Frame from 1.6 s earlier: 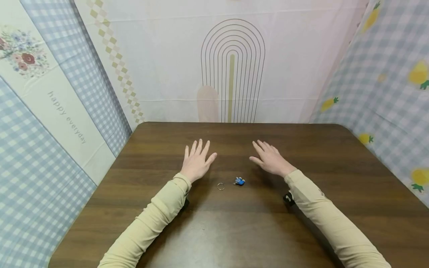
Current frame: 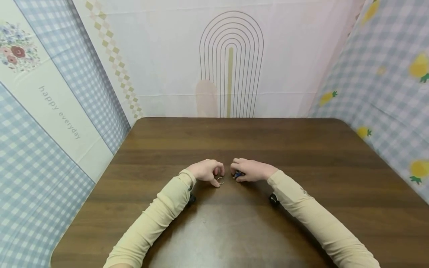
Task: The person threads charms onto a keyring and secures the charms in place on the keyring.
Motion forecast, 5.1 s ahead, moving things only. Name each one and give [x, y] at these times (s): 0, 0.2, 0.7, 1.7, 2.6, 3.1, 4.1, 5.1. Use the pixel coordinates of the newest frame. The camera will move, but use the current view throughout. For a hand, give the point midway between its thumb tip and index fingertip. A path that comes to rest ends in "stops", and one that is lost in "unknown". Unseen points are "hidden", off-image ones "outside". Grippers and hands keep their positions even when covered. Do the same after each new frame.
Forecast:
metal keyring: [220, 180] [220, 180] [221, 181] [224, 156] [226, 152] [227, 152] [226, 147] [226, 144]
small blue charm: [239, 175] [238, 176] [240, 175] [236, 156] hidden hidden [240, 147] [241, 150]
left hand: [222, 181] [222, 182] [223, 181] [225, 156] [228, 153] [231, 151] [227, 143] [226, 142]
right hand: [236, 178] [238, 178] [240, 175] [231, 158] [230, 153] [230, 154] [231, 148] [231, 146]

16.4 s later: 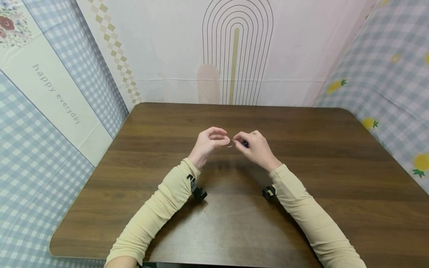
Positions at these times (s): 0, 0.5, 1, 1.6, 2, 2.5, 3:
metal keyring: [230, 144] [228, 146] [229, 145] [228, 149] [224, 156] [219, 174] [220, 175]
small blue charm: [245, 144] [244, 145] [245, 145] [244, 147] [243, 151] [234, 173] [233, 174]
left hand: [230, 137] [229, 139] [229, 138] [229, 141] [227, 151] [223, 168] [222, 171]
right hand: [235, 142] [235, 143] [235, 143] [234, 145] [233, 154] [233, 171] [232, 174]

